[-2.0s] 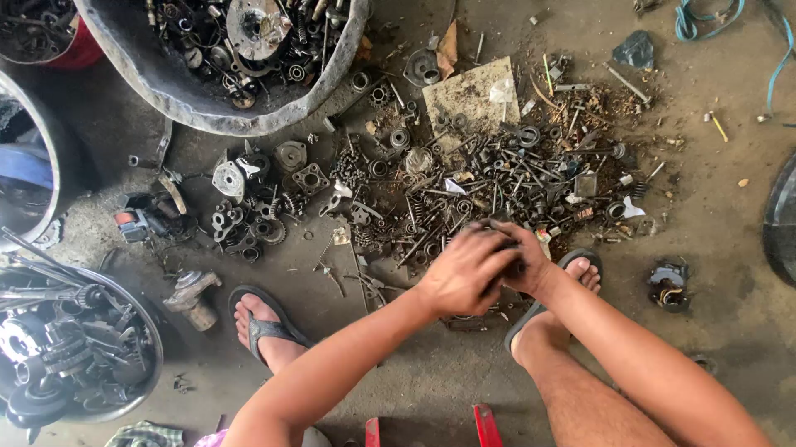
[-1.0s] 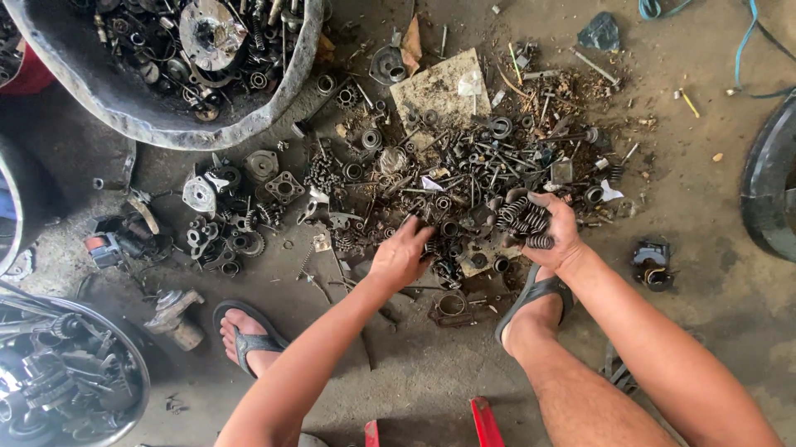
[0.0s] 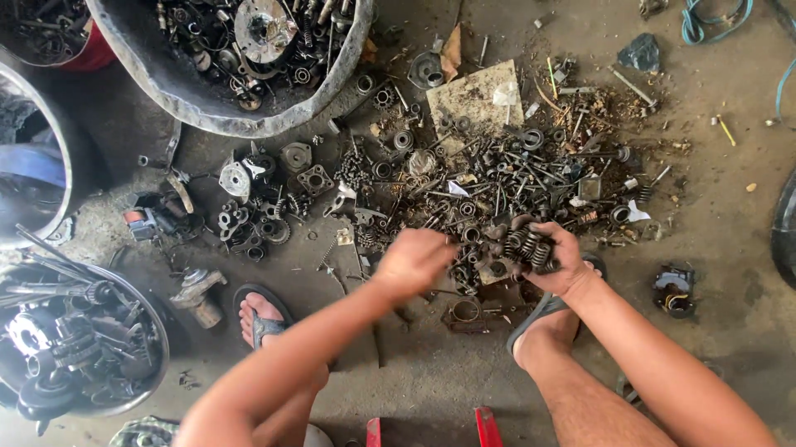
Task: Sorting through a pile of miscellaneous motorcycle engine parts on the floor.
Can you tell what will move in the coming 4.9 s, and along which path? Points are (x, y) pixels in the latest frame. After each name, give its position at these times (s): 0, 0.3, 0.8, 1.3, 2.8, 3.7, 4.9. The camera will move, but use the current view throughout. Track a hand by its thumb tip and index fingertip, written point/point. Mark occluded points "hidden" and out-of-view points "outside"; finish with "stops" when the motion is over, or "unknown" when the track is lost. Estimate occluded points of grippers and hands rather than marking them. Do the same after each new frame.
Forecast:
bunch of metal coil springs: (530, 246) (541, 247) (521, 232) (580, 221) (620, 246) (569, 302) (577, 297)
stained cardboard sheet: (476, 108) (476, 108) (476, 108) (476, 108) (476, 108) (476, 108) (506, 110)
left hand: (448, 253)/(444, 257) (363, 241)/(366, 235) (503, 243)/(510, 224) (460, 235)/(469, 229) (495, 285)/(507, 287) (453, 242)/(467, 231) (424, 188)/(411, 180)
right hand: (538, 224)/(518, 226) (548, 221)/(527, 222) (526, 205)/(506, 199) (598, 192)/(572, 187) (645, 222)/(617, 216) (574, 276)/(554, 273) (585, 270)/(565, 268)

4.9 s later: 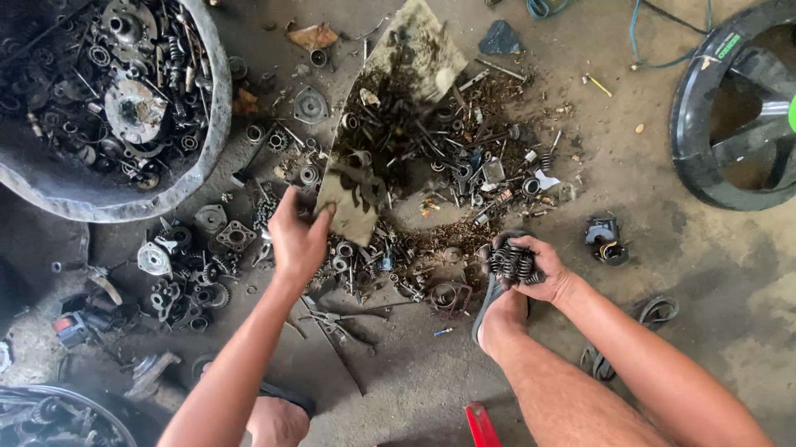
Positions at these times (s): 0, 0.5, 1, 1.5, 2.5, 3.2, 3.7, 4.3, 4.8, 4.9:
bunch of metal coil springs: (512, 263) (518, 258) (513, 255) (515, 251) (501, 243) (501, 246) (502, 244) (445, 251) (467, 249) (465, 260)
stained cardboard sheet: (386, 112) (347, 169) (337, 56) hidden hidden hidden hidden hidden hidden outside
left hand: (335, 207)/(320, 204) (309, 237)/(305, 241) (298, 142)/(284, 146) (267, 81)/(241, 37) (380, 204)/(373, 187) (420, 304)/(429, 300) (406, 299)/(411, 293) (435, 278)/(443, 272) (477, 200)/(476, 178) (498, 164)/(500, 149)
right hand: (512, 236)/(494, 240) (519, 231)/(507, 240) (513, 227)/(492, 230) (516, 229)/(497, 229) (501, 216)/(483, 221) (502, 220)/(485, 223) (505, 218)/(486, 226) (439, 222)/(426, 229) (469, 228)/(458, 233) (466, 241)/(457, 241)

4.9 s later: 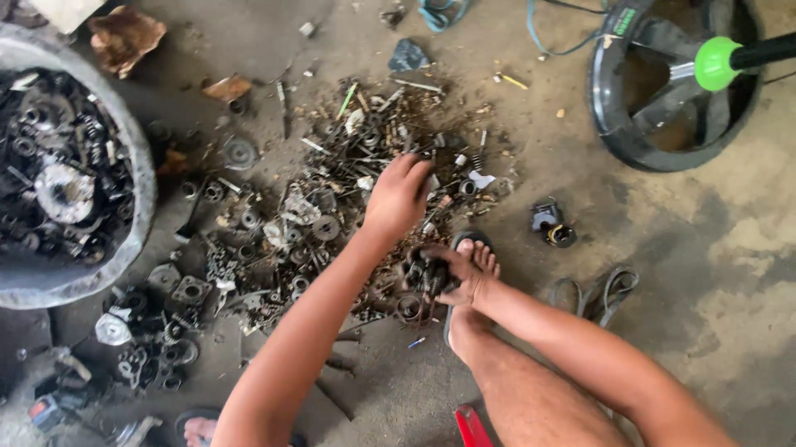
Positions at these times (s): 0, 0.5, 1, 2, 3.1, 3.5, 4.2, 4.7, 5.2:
bunch of metal coil springs: (429, 273) (445, 287) (439, 256) (160, 415) (292, 333) hidden hidden hidden hidden
black engine part with copper coil: (552, 223) (552, 223) (552, 223) (552, 223) (552, 223) (557, 232) (566, 246) (556, 254) (542, 267)
single coil spring: (478, 161) (449, 174) (417, 187) hidden hidden hidden hidden hidden hidden
left hand: (433, 179)/(431, 166) (481, 183)/(482, 175) (425, 201)/(417, 177) (153, 405)/(157, 400) outside outside (240, 418)/(246, 407) (346, 288)/(345, 285) (333, 226)/(352, 208)
right hand: (426, 255)/(418, 256) (443, 268)/(433, 265) (440, 235)/(432, 236) (105, 395)/(118, 394) (270, 333)/(292, 311) (158, 345)/(145, 306) (558, 252)/(588, 226) (480, 221)/(480, 205) (411, 210)/(409, 201)

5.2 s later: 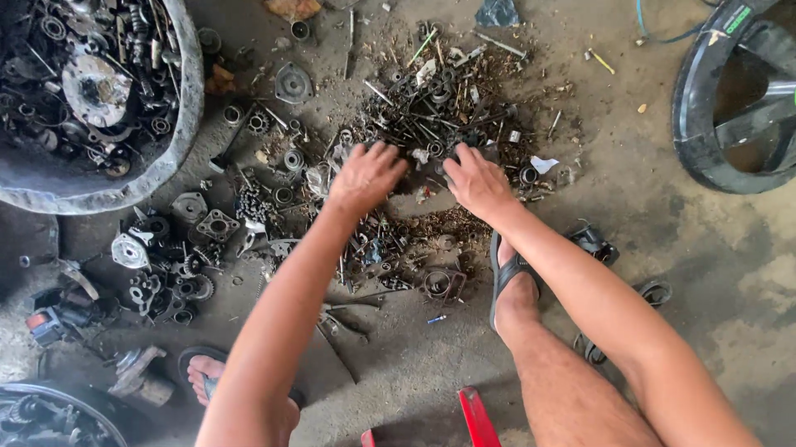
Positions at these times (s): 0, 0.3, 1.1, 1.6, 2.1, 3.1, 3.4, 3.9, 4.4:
handful of small dark metal parts: hidden hidden (445, 186) (429, 216) (445, 239) (383, 249) (403, 268) (417, 304) (420, 302)
left hand: (375, 179)/(397, 165) (348, 165)/(350, 165) (376, 185)/(381, 177) (437, 229)/(429, 216) (418, 175)/(401, 166) (386, 223)/(391, 242) (422, 265)/(424, 269) (432, 303)/(425, 316) (438, 301)/(431, 314)
right hand: (452, 178)/(453, 168) (477, 173)/(480, 150) (441, 190)/(439, 180) (437, 222)/(437, 207) (437, 237)/(442, 226) (465, 201)/(462, 187) (437, 194)/(431, 174) (486, 162)/(488, 153) (415, 236)/(413, 231)

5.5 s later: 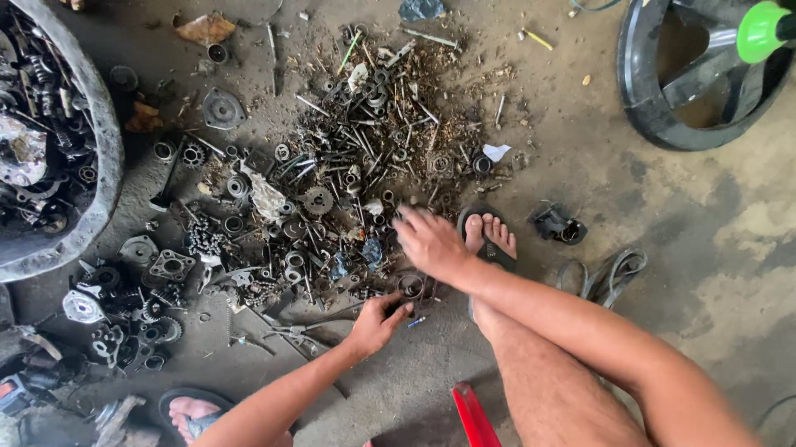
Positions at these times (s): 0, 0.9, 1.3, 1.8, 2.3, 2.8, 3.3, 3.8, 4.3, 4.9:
handful of small dark metal parts: (394, 308) (392, 309) (389, 308) (387, 312) (386, 317) (380, 312) (386, 314) (389, 317) (385, 320) (376, 317)
crumpled silvery scrap: (265, 195) (265, 195) (265, 195) (265, 195) (265, 195) (265, 195) (265, 195) (265, 195) (265, 195) (310, 184)
left hand: (406, 309)/(404, 317) (405, 308)/(404, 316) (403, 307)/(401, 314) (401, 309)/(399, 316) (400, 314)/(397, 321) (391, 311)/(391, 318) (399, 313)/(397, 322) (403, 315)/(400, 324) (398, 319)/(395, 327) (388, 317)/(388, 323)
right hand: (402, 232)/(393, 217) (415, 195)/(419, 187) (425, 153)/(428, 137) (364, 169)/(364, 161) (329, 180)/(297, 160) (411, 153)/(409, 130) (410, 153)/(409, 140) (346, 206)/(347, 203) (308, 190)/(300, 190) (347, 178)/(350, 174)

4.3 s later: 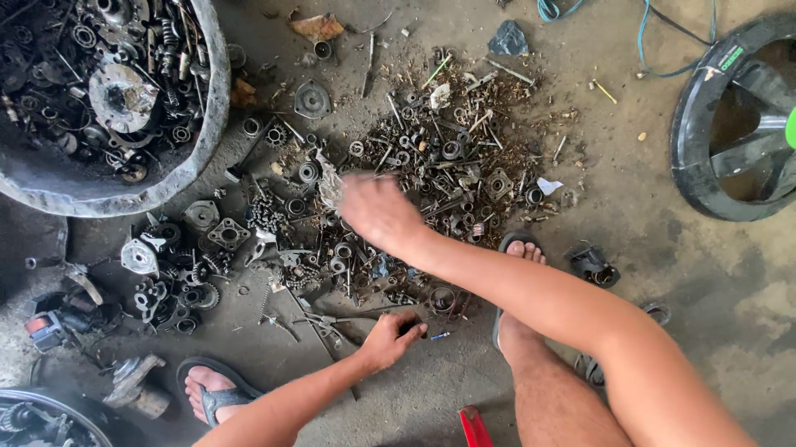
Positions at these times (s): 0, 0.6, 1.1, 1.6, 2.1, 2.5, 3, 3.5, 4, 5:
flat toothed gear: hidden hidden hidden hidden hidden hidden hidden (427, 160) (472, 148) (467, 148)
handful of small dark metal parts: (408, 328) (400, 324) (397, 316) (368, 290) (360, 288) (372, 298) (365, 269) (370, 279) (367, 269) (384, 256)
crumpled silvery scrap: (330, 185) (369, 184) (395, 183) (417, 177) (417, 177) (417, 177) (417, 177) hidden hidden hidden
left hand: (422, 329)/(416, 336) (412, 325)/(410, 331) (411, 317)/(408, 322) (376, 301)/(370, 286) (368, 296)/(356, 283) (390, 302)/(381, 289) (374, 265)/(375, 261) (381, 274)/(381, 275) (386, 271)/(377, 262) (384, 261)/(391, 253)
right hand: (367, 189)/(360, 187) (400, 185)/(404, 182) (404, 193)/(409, 180) (403, 230)/(397, 225) (426, 219)/(423, 212) (420, 235)/(417, 228) (451, 181)/(455, 165) (445, 168)/(441, 159) (491, 151)/(501, 144) (399, 256)/(395, 244)

